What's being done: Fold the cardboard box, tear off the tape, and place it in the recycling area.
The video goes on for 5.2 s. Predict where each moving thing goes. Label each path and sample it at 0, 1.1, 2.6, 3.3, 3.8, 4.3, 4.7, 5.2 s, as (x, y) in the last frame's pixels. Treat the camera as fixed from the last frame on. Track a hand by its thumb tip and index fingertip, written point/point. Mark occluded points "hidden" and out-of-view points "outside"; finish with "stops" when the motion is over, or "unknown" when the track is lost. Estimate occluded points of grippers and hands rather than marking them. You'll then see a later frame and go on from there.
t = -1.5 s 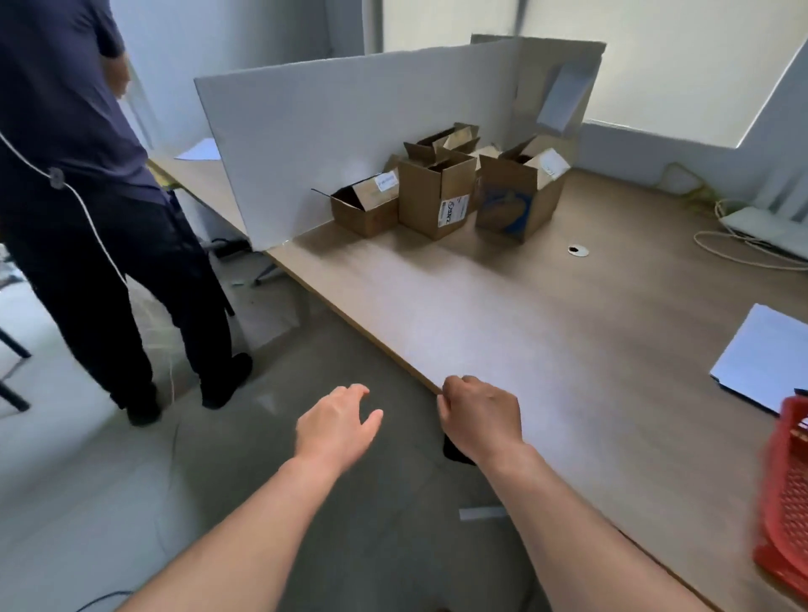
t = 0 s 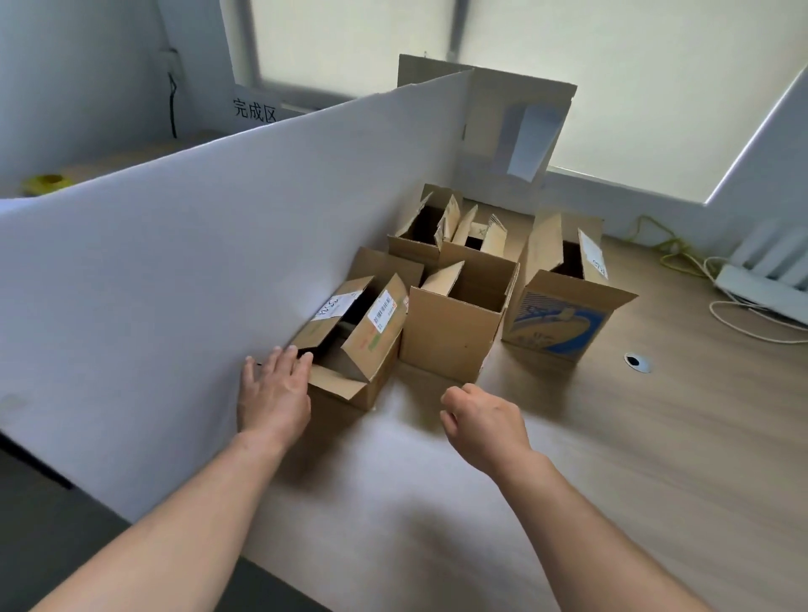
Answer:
brown cardboard box with green and red print: (355, 341) (534, 512) (702, 578) (677, 586) (721, 526) (736, 530) (687, 561) (704, 470)
clear packing tape: hidden hidden hidden hidden hidden (632, 448) (590, 486) (647, 415)
left hand: (300, 382)/(306, 344) (565, 478)/(556, 479) (602, 468)/(584, 469) (569, 414)/(475, 401) (516, 372)/(549, 425) (565, 384)/(568, 428) (526, 423)/(555, 464) (632, 392)/(670, 358)
right hand: (443, 400)/(450, 401) (559, 453)/(558, 482) (699, 468)/(700, 470) (716, 444)/(691, 475) outside/(724, 479) (767, 459)/(753, 481) (685, 493)/(669, 489) (678, 461)/(664, 465)

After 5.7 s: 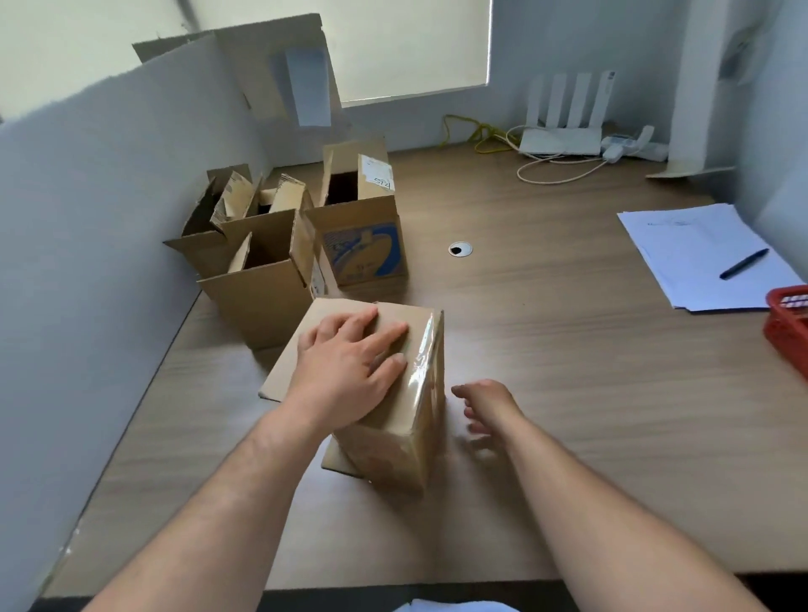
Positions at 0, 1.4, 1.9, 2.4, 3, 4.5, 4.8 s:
brown cardboard box with green and red print: (379, 397) (397, 405) (392, 409) (389, 404) (385, 398) (381, 387) (387, 371)
clear packing tape: (425, 360) (430, 351) (433, 362) (432, 365) (431, 329) stops
left hand: (401, 346)/(409, 314) (406, 344)/(399, 307) (411, 357)/(421, 321) (403, 352)/(422, 317) (409, 329)/(407, 296) (397, 304)/(395, 283) (392, 275)/(393, 275)
right hand: (452, 392)/(463, 398) (442, 296)/(428, 296) (447, 329)/(432, 327) (448, 328)/(447, 330) (462, 305)/(447, 308) (453, 306)/(455, 312) (454, 312)/(461, 323)

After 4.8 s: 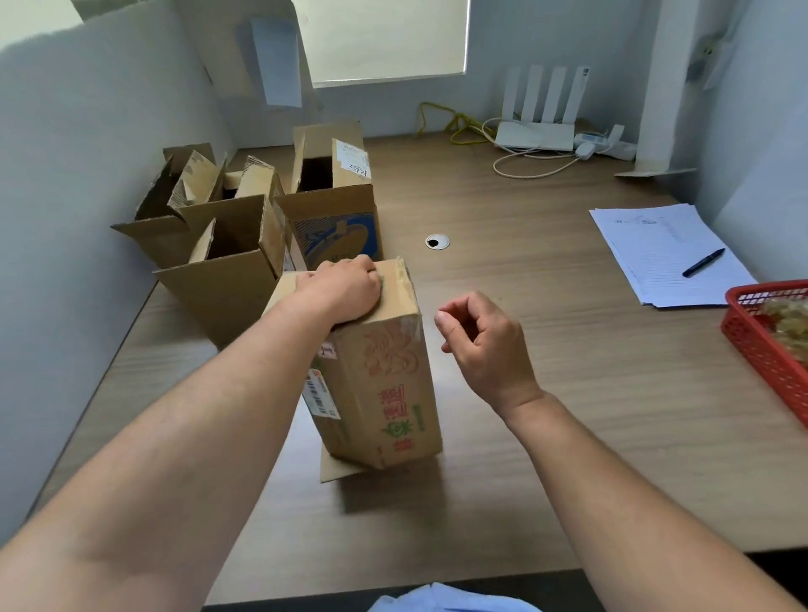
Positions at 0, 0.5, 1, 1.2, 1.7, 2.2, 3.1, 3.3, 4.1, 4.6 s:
brown cardboard box with green and red print: (366, 368) (382, 365) (388, 364) (390, 362) (404, 370) (388, 376) (379, 395) (373, 405) (376, 400) (356, 446)
clear packing tape: (407, 293) (418, 290) (423, 279) (426, 282) (439, 274) (424, 298) (432, 348) (425, 343) (429, 331) (429, 331)
left hand: (372, 268)/(372, 269) (371, 265)/(368, 264) (374, 264)/(366, 261) (372, 264)/(358, 258) (384, 262)/(365, 254) (381, 268)/(374, 272) (416, 403)/(407, 295) (411, 445)/(409, 314) (441, 365)/(404, 300) (407, 451)/(372, 371)
right hand: (439, 309)/(445, 321) (435, 307)/(442, 308) (457, 284)/(461, 294) (441, 294)/(448, 293) (469, 274)/(473, 280) (434, 319)/(436, 310) (449, 329)/(451, 344) (444, 318)/(447, 331) (478, 280)/(459, 303) (411, 320)/(387, 324)

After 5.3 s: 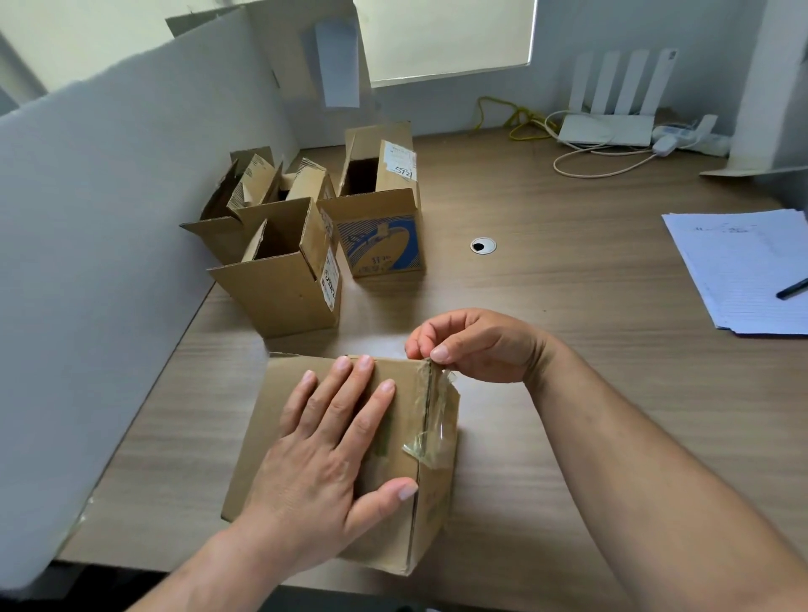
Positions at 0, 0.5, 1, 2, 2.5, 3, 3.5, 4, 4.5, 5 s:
brown cardboard box with green and red print: (356, 462) (357, 435) (351, 482) (348, 421) (351, 418) (352, 415) (354, 419) (427, 429) (455, 462) (461, 473)
clear packing tape: (432, 423) (429, 398) (420, 443) (434, 380) (428, 365) (432, 365) (438, 373) (385, 359) (391, 426) (394, 428)
left hand: (409, 472)/(383, 388) (411, 436)/(386, 365) (411, 526)/(372, 401) (440, 437)/(394, 322) (434, 411)/(392, 318) (430, 406)/(390, 318) (431, 405)/(391, 317) (361, 385)/(367, 335) (394, 458)/(394, 422) (415, 464)/(392, 417)
right hand: (432, 360)/(424, 356) (429, 336)/(427, 333) (424, 385)/(419, 373) (421, 313)/(442, 328) (397, 306)/(421, 336) (420, 315)/(426, 342) (435, 354)/(438, 370) (359, 332)/(372, 347) (396, 449)/(393, 429) (394, 439)/(398, 432)

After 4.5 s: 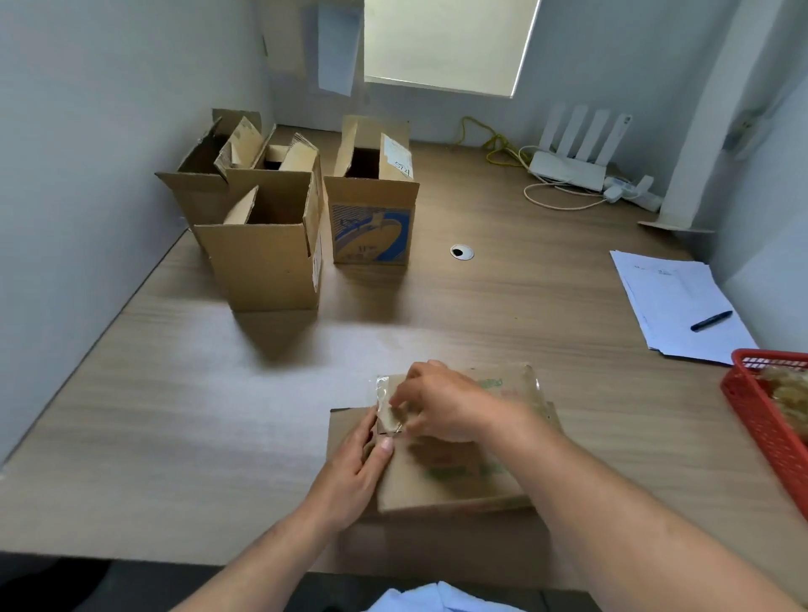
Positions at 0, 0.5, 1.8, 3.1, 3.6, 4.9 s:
brown cardboard box with green and red print: (448, 444) (455, 454) (457, 454) (462, 453) (457, 452) (472, 455)
clear packing tape: (389, 406) (391, 409) (393, 393) (420, 426) (424, 428) hidden
left hand: (391, 437)/(387, 404) (415, 443)/(386, 399) (409, 446)/(385, 394) (423, 477)/(401, 393) (421, 486)/(401, 392) (438, 498)/(404, 389)
right hand: (397, 428)/(391, 410) (393, 419)/(395, 413) (400, 374)/(404, 379) (431, 400)/(439, 393) (421, 426)/(429, 410) (454, 422)/(454, 401)

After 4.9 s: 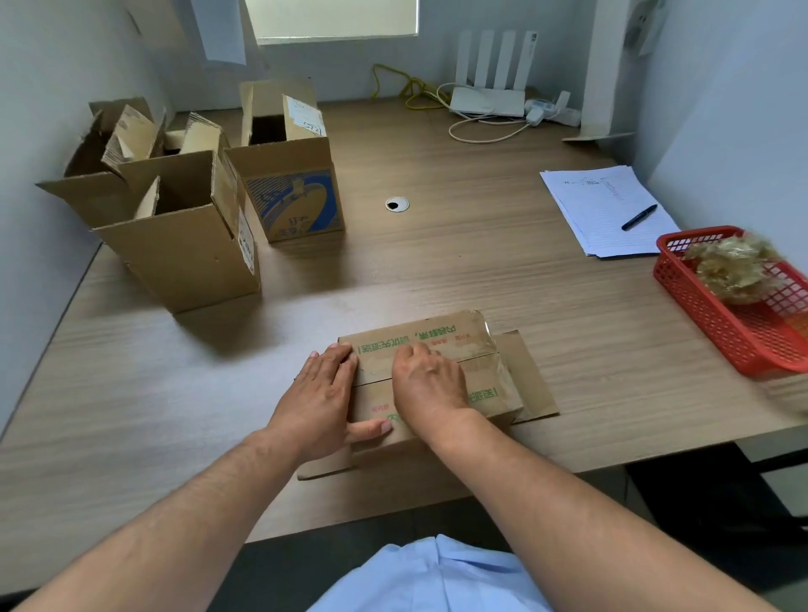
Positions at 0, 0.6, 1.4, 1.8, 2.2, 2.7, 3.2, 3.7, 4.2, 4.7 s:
brown cardboard box with green and red print: (427, 385) (433, 384) (438, 383) (435, 385) (429, 385) (427, 386) (430, 382) (431, 380) (439, 376) (443, 376)
clear packing tape: hidden hidden (425, 362) (446, 359) (456, 355) (454, 353) (458, 348) (477, 349) (479, 348) (501, 349)
left hand: (396, 428)/(355, 344) (440, 434)/(388, 337) (441, 433)/(388, 339) (441, 432)/(388, 337) (438, 432)/(386, 337) (435, 430)/(387, 338) (440, 431)/(387, 338) (460, 423)/(408, 335) (488, 402)/(435, 330) (487, 403)/(432, 329)
right hand: (406, 360)/(404, 342) (412, 373)/(414, 351) (420, 352)/(429, 343) (453, 344)/(449, 349) (478, 347)/(468, 348) (467, 344)/(466, 347) (468, 348)/(466, 355) (496, 338)/(485, 351) (471, 345)/(487, 331) (510, 340)/(507, 341)

